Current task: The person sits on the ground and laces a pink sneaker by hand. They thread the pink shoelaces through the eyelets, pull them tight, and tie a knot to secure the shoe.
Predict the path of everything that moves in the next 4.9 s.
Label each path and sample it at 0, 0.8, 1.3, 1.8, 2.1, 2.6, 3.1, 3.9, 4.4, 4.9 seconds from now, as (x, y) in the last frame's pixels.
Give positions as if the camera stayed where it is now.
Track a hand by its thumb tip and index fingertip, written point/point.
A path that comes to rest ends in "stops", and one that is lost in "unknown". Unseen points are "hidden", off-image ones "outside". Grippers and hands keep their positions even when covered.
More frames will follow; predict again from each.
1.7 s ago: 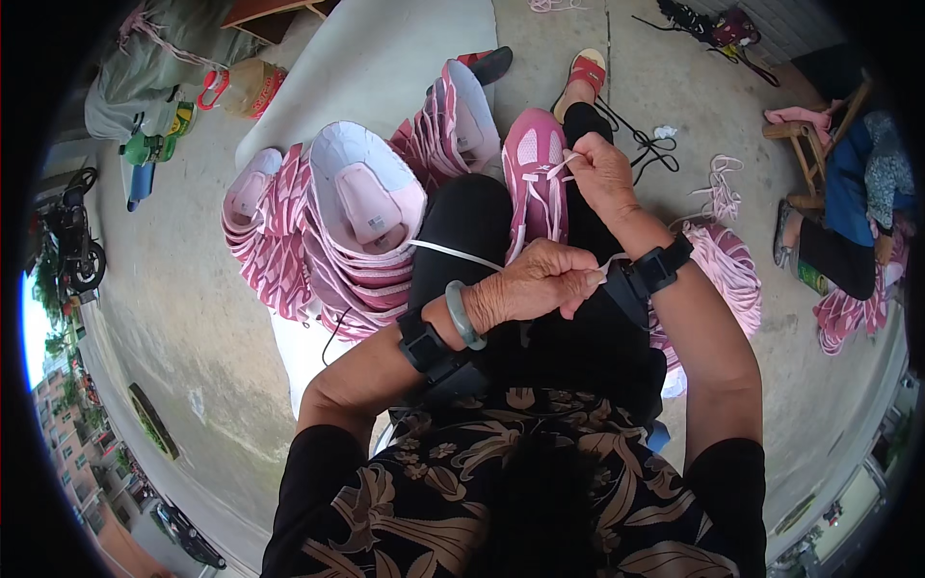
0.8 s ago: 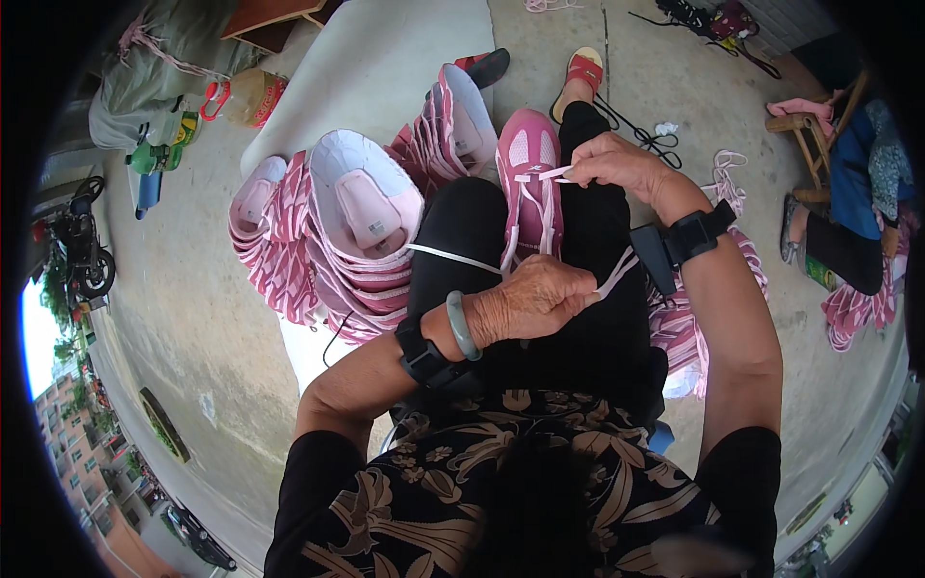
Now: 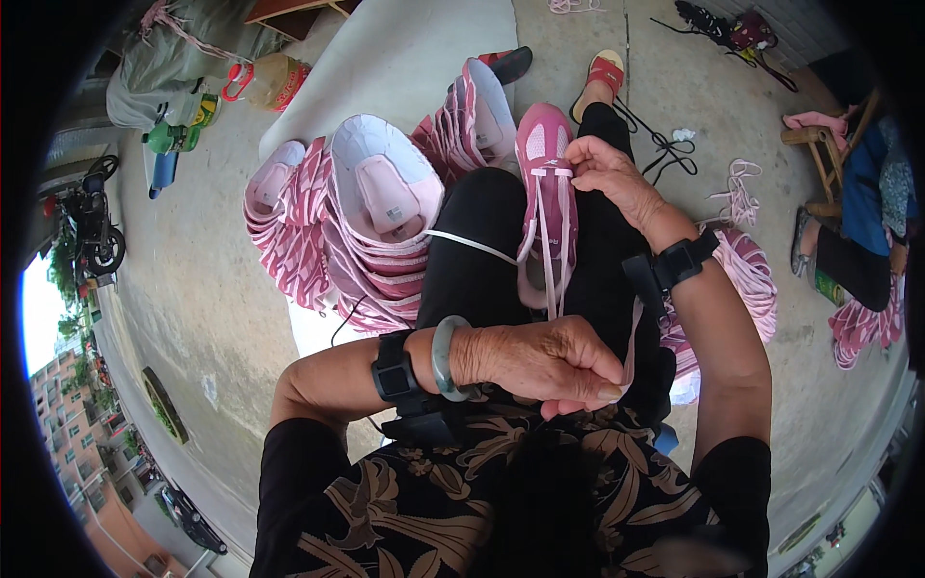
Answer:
pale pink shoelace: (551, 176) (542, 197) (556, 188) (553, 184) (551, 186) (547, 182) (547, 191) (550, 178) stops
left hand: (623, 393)/(587, 408) (616, 462)/(631, 448) (342, 282)/(362, 317) (499, 210)/(502, 177) (504, 214)/(514, 193) (202, 267)/(200, 267) (216, 243)/(210, 276) (531, 150)/(531, 165) (496, 164)/(503, 181) (505, 178)/(505, 186)
right hand: (575, 181)/(567, 160) (576, 239)/(564, 221) (722, 271)/(720, 268) (617, 224)/(605, 189) (635, 226)/(632, 214) (868, 332)/(871, 315) (844, 308)/(843, 309) (584, 156)/(576, 161) (591, 175)/(589, 177) (586, 183)/(587, 182)

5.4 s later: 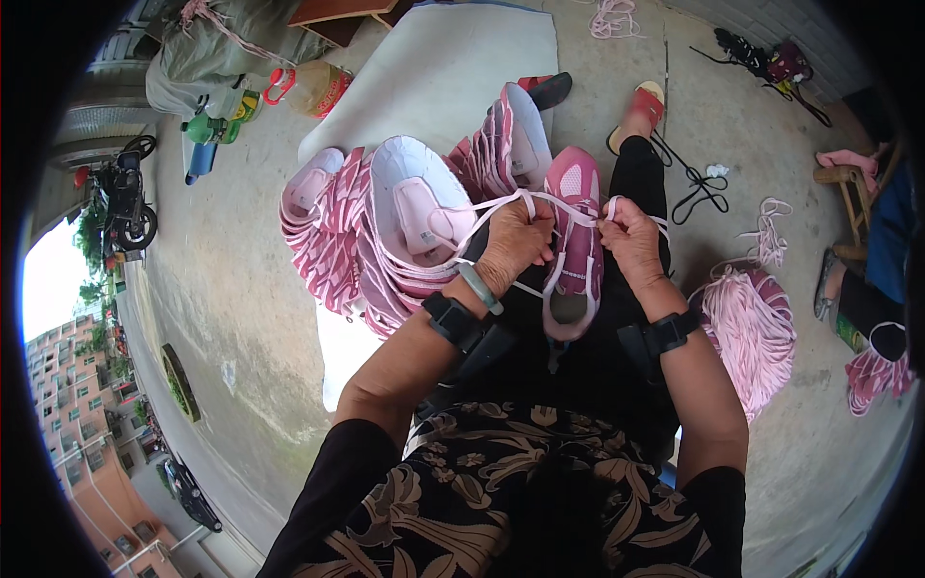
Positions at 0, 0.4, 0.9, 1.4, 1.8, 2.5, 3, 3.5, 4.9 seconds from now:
left hand: (552, 223)/(553, 221) (557, 209)/(560, 208) (558, 208)/(562, 205) (556, 215)/(560, 209) (560, 215)/(562, 211) (562, 222)/(568, 217) (570, 243)/(543, 215) (566, 250)/(552, 223) (569, 235)/(559, 219)
right hand: (599, 222)/(604, 216) (595, 254)/(615, 246) (609, 260)/(610, 239) (617, 261)/(613, 240) (618, 263)/(614, 240) (621, 264)/(615, 241) (600, 248)/(605, 233) (583, 238)/(580, 220) (755, 390)/(758, 395)

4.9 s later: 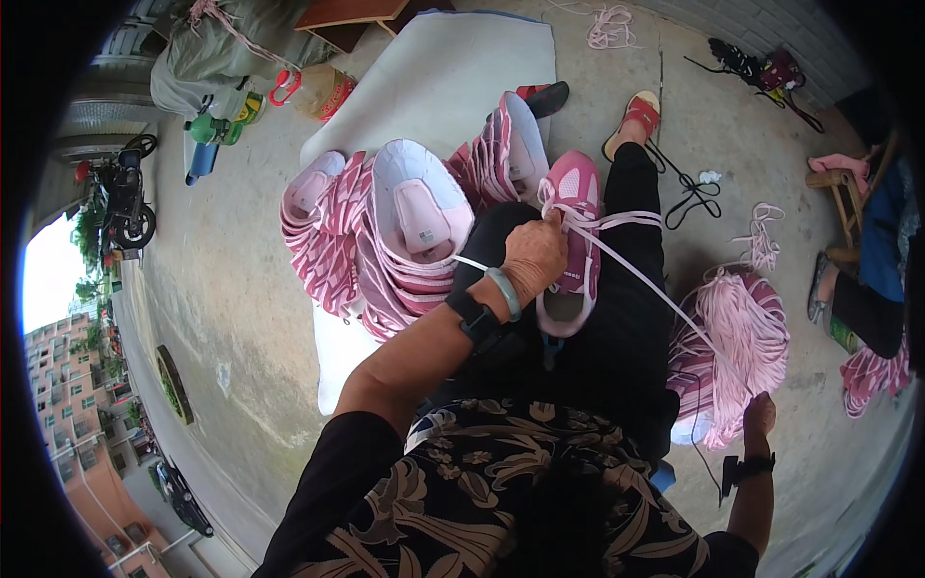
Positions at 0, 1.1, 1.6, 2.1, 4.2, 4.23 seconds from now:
left hand: (565, 235)/(555, 221) (532, 205)/(533, 207) (550, 233)/(548, 240) (551, 211)/(550, 211) (268, 317)/(267, 311) (263, 325)/(261, 318)
right hand: (749, 390)/(752, 395) (603, 247)/(605, 237) (606, 253)/(608, 252) (686, 313)/(684, 299) (600, 247)/(621, 230) (603, 246)/(621, 229)

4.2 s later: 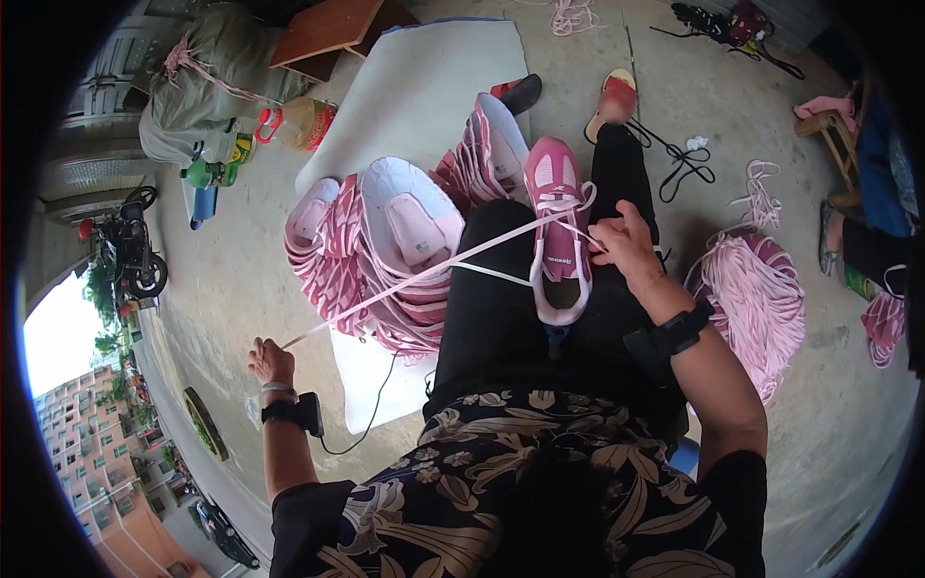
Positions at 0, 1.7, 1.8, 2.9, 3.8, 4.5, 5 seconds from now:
left hand: (279, 352)/(277, 346) (449, 294)/(448, 284) (446, 292)/(446, 279) (341, 267)/(344, 282) (526, 202)/(527, 214) (515, 213)/(517, 223) (531, 221)/(527, 218)
right hand: (590, 228)/(609, 209) (642, 258)/(645, 255) (642, 263)/(646, 257) (780, 284)/(776, 297) (596, 205)/(593, 215) (596, 208)/(592, 212) (592, 217)/(594, 213)

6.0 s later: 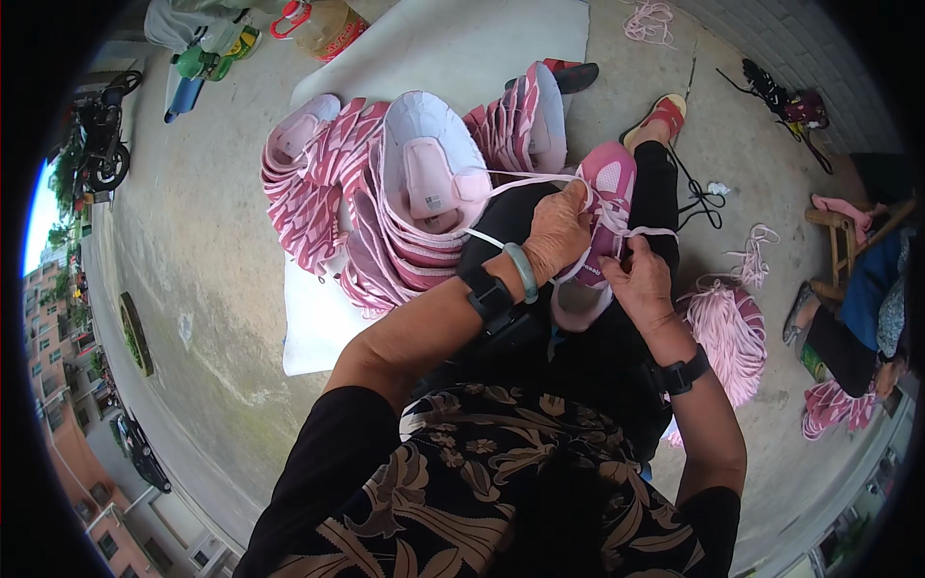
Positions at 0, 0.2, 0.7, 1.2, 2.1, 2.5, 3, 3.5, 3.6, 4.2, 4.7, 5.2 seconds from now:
pale pink shoelace: (610, 215) (609, 214) (603, 215) (594, 201) (616, 225) (606, 209) (597, 220) (584, 218) (589, 219) (601, 219) stops
left hand: (584, 213)/(578, 198) (588, 208)/(573, 195) (585, 244)/(558, 207) (575, 226)/(578, 210) (605, 228)/(609, 218) (601, 232)/(600, 225) (553, 249)/(557, 245) (321, 323)/(318, 314) (390, 267)/(390, 257) (576, 204)/(593, 188) (554, 205)/(564, 185) (529, 256)/(529, 247)
right hand: (611, 257)/(629, 251) (624, 252)/(632, 243) (615, 249)/(627, 242) (589, 222)/(597, 214) (653, 301)/(678, 264) (613, 248)/(620, 227) (607, 253)/(629, 216) (619, 230)/(627, 211) (620, 224)/(621, 209) (632, 247)/(634, 235) (734, 323)/(732, 321) (736, 341)/(736, 342)

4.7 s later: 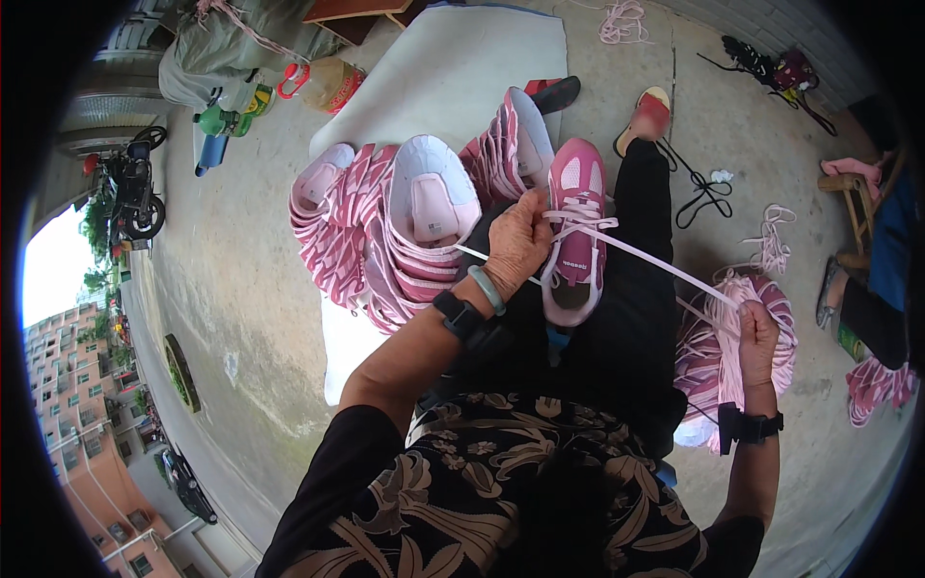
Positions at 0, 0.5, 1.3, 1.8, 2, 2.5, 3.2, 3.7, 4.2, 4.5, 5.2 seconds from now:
pale pink shoelace: (580, 223) (581, 226) (578, 229) (579, 220) (580, 213) (581, 216) (584, 216) (590, 216) (597, 212) (592, 215) (581, 205)
left hand: (538, 217)/(543, 197) (514, 267)/(514, 259) (266, 251)/(268, 266) (552, 227)/(553, 240) (548, 191)/(557, 204) (535, 217)/(530, 230) (550, 216)/(547, 211) (559, 223)/(558, 216) (575, 217)/(569, 201) (573, 221)/(558, 209) (564, 245)/(562, 215)
right hand: (744, 308)/(743, 307) (752, 328)/(752, 329) (855, 339)/(851, 339) (602, 240)/(603, 238) (611, 215)/(610, 213) (612, 231)/(613, 228) (593, 251)/(609, 241) (614, 246)/(618, 233) (625, 232)/(626, 224) (617, 236)/(624, 232) (586, 232)/(589, 231)

